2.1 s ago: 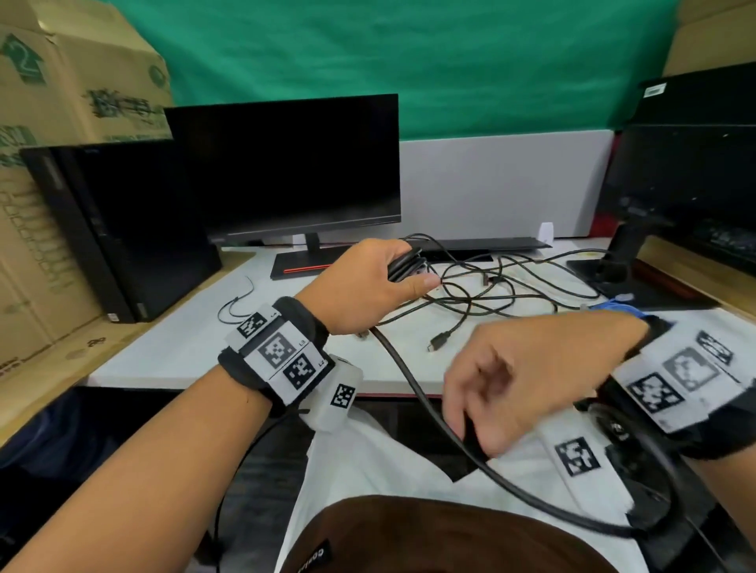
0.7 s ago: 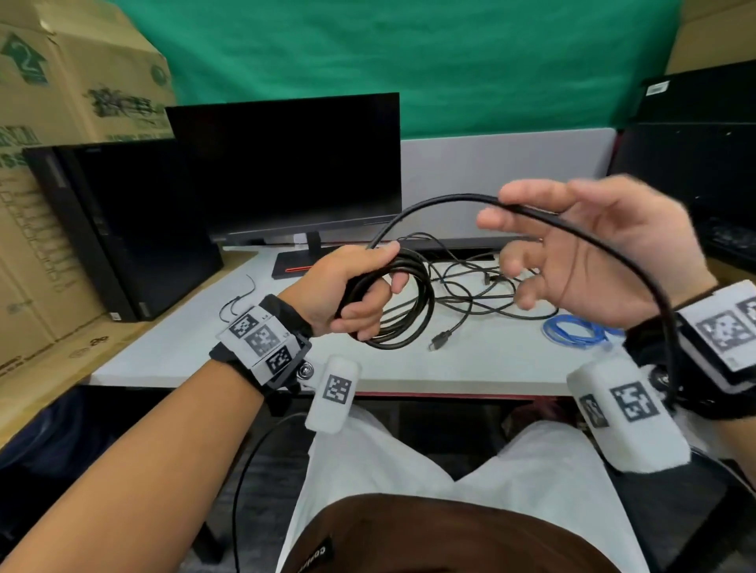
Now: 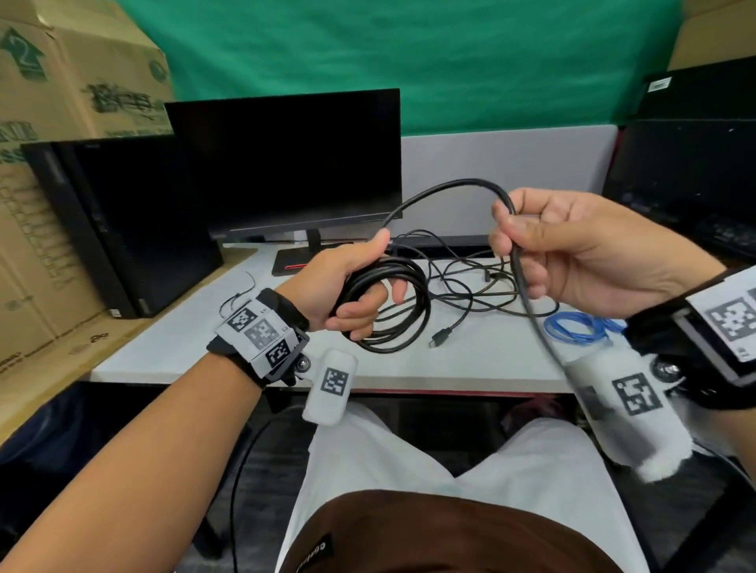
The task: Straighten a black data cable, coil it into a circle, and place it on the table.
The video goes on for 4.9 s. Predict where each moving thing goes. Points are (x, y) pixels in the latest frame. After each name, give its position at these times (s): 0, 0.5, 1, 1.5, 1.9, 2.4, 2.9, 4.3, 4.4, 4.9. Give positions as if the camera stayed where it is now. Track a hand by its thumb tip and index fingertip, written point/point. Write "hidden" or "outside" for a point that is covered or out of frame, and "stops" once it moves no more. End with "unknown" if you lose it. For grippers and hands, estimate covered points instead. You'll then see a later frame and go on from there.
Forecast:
black data cable: (390, 302) (427, 292) (436, 283) (421, 282) (355, 259) (395, 250) (467, 318) (471, 257) (470, 257) (472, 265)
left hand: (391, 234)/(401, 303) (425, 229)/(425, 297) (419, 215)/(438, 266) (436, 219)/(419, 257) (346, 207)/(341, 238) (416, 202)/(418, 224) (464, 254)/(504, 247) (454, 228)/(462, 254) (456, 214)/(452, 238) (439, 240)/(457, 237)
right hand: (500, 224)/(501, 224) (451, 263)/(450, 249) (445, 267)/(463, 193) (444, 306)/(445, 311) (476, 297)/(509, 328) (386, 330)/(449, 369) (498, 193)/(446, 274) (466, 246)/(449, 220) (465, 240)/(443, 221) (462, 246)/(447, 232)

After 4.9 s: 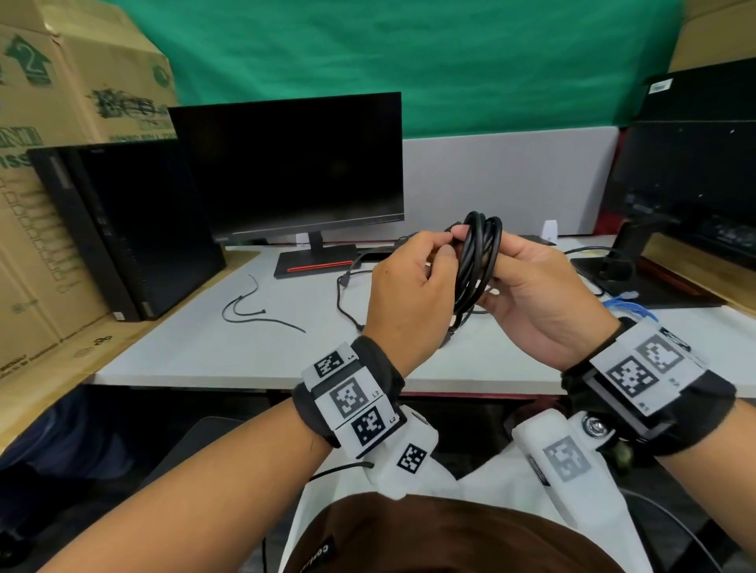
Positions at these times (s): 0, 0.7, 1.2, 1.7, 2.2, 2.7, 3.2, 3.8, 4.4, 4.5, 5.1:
black data cable: (475, 267) (457, 276) (442, 259) (443, 275) (430, 264) (451, 262) (445, 259) (456, 275) (471, 303) (468, 308) (441, 285)
left hand: (442, 242)/(459, 240) (462, 254)/(453, 273) (459, 231)/(441, 258) (454, 273)/(459, 274) (407, 177)/(425, 232) (445, 249)/(448, 251) (420, 248)/(433, 232) (442, 214)/(422, 261) (456, 270)/(406, 286) (460, 281)/(434, 274) (439, 256)/(423, 264)
right hand: (465, 248)/(449, 235) (452, 291)/(470, 311) (456, 258)/(466, 282) (464, 257)/(483, 238) (458, 253)/(440, 277) (503, 201)/(472, 248) (466, 240)/(452, 215) (483, 227)/(452, 259) (500, 206)/(464, 265) (494, 210)/(446, 272) (463, 286)/(462, 297)

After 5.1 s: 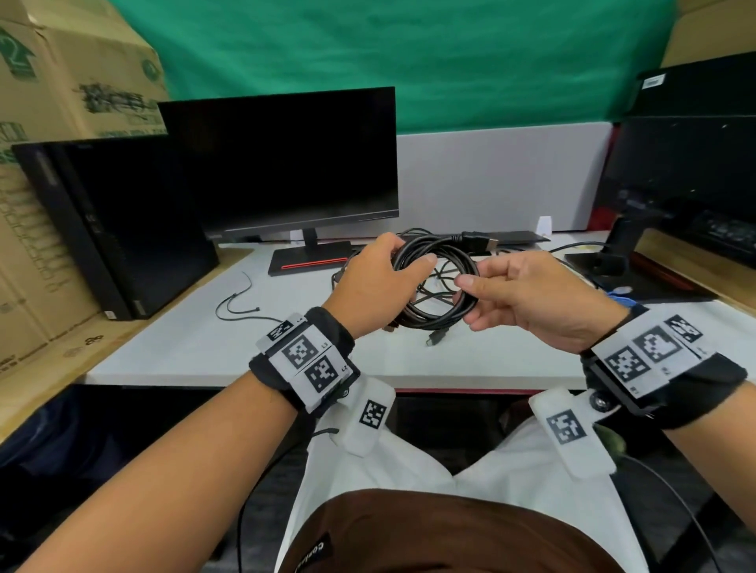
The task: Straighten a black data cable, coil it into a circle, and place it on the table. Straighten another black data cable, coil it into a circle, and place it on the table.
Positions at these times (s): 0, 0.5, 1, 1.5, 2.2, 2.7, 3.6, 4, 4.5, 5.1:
black data cable: (435, 281) (445, 298) (470, 308) (528, 323) (549, 275) (564, 257) (568, 256) (536, 264) (530, 268) (521, 273)
black data cable: (484, 301) (484, 301) (484, 301) (464, 239) (453, 237) (438, 222) (472, 213) (458, 204) (447, 239) (464, 144)
thinner black cable: hidden hidden (418, 243) (418, 243) (418, 243) (418, 243) (388, 236) (389, 230) (383, 242) (430, 270)
left hand: (433, 252)/(417, 260) (439, 257)/(424, 285) (463, 276)/(449, 302) (500, 307)/(493, 283) (407, 274)/(409, 279) (515, 252)/(487, 249) (468, 242)/(446, 250) (454, 243)/(437, 250) (426, 267)/(434, 242) (482, 218)/(500, 206)
right hand: (457, 282)/(456, 293) (455, 303)/(458, 304) (476, 317)/(479, 320) (544, 321)/(551, 337) (549, 260)/(551, 267) (578, 250)/(580, 255) (587, 266)/(580, 263) (544, 270)/(557, 260) (504, 261)/(506, 263) (496, 151)/(472, 190)

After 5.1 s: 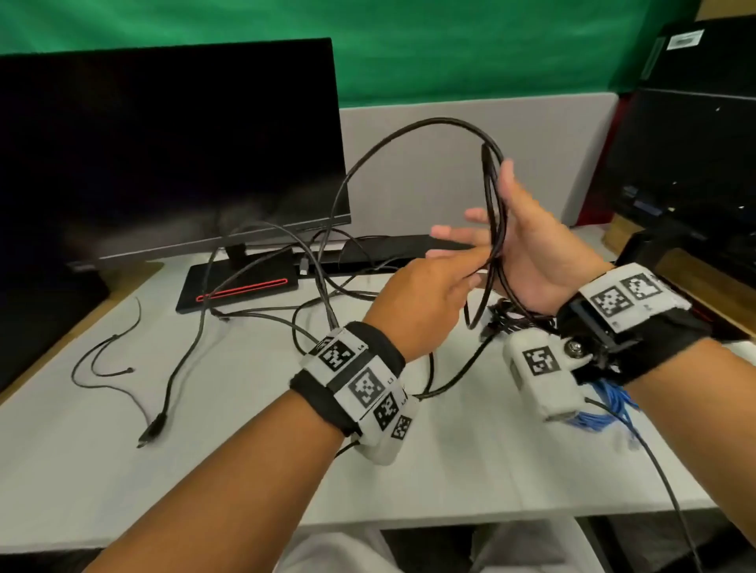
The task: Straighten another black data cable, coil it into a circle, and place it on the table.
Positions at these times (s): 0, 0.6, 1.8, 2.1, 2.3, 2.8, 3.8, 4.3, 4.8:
black data cable: (461, 225) (514, 201) (397, 335) (409, 342) (399, 355) (388, 355) (523, 400) (415, 422) (390, 398)
left hand: (471, 274)/(498, 253) (371, 347)/(358, 314) (338, 243)/(320, 272) (307, 227)/(278, 258) (300, 234)/(284, 274) (290, 245)/(286, 275) (410, 376)/(434, 370) (315, 297)/(345, 306) (427, 458)/(411, 385)
right hand: (496, 169)/(454, 221) (628, 67)/(638, 89) (423, 328)/(456, 332) (477, 295)/(470, 273) (528, 219)/(474, 247) (486, 338)/(499, 320) outside (499, 360)/(488, 371) (467, 450)/(458, 439)

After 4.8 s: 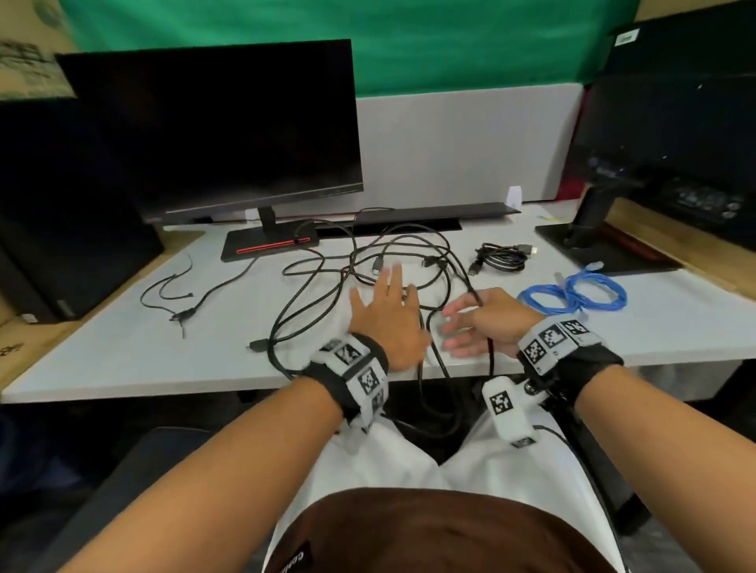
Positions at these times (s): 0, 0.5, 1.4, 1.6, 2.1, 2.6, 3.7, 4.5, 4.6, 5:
black data cable: (396, 289) (428, 310) (435, 254) (465, 221) (508, 170) (424, 225) (505, 121) (401, 258) (400, 260) (403, 243)
thinner black cable: (396, 250) (396, 250) (406, 265) (402, 266) (392, 264) (358, 239) (389, 243) (358, 233) (358, 232) (352, 231)
left hand: (423, 328)/(411, 283) (457, 320)/(455, 328) (356, 279)/(368, 279) (341, 286)/(358, 265) (353, 281)/(365, 255) (418, 213)/(427, 223) (394, 254)/(388, 262) (384, 291)/(383, 281) (381, 288)/(382, 279) (372, 258)/(381, 259)
right hand: (452, 324)/(445, 319) (462, 314)/(450, 307) (533, 197)/(524, 195) (557, 157)/(535, 155) (632, 105)/(629, 96) (413, 235)/(413, 227) (519, 29)/(528, 77) (428, 275)/(422, 274) (429, 285)/(426, 278) (435, 240)/(436, 245)

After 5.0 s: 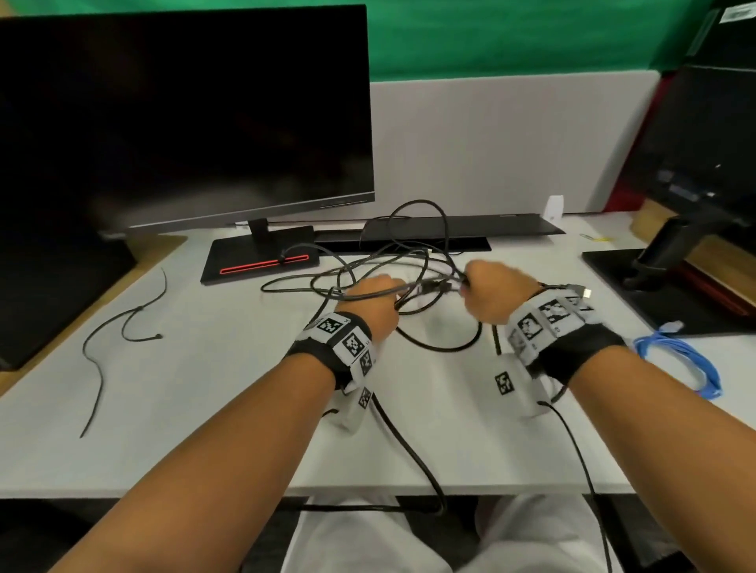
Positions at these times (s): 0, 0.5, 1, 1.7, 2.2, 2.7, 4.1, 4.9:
black data cable: (425, 286) (585, 186) outside (481, 537) (432, 529) (398, 421) (385, 494) outside
thinner black cable: (360, 272) (380, 284) (444, 386) stops
left hand: (384, 303)/(395, 302) (462, 279)/(451, 259) (406, 243)/(398, 243) (332, 269)/(305, 335) (421, 413)/(383, 477) (406, 441)/(385, 569) (359, 407)/outside outside
right hand: (467, 285)/(468, 291) (584, 205)/(576, 234) outside/(740, 343) outside/(552, 428) outside (480, 406)/(462, 406) (434, 395)/(379, 376) (434, 501)/(388, 456)

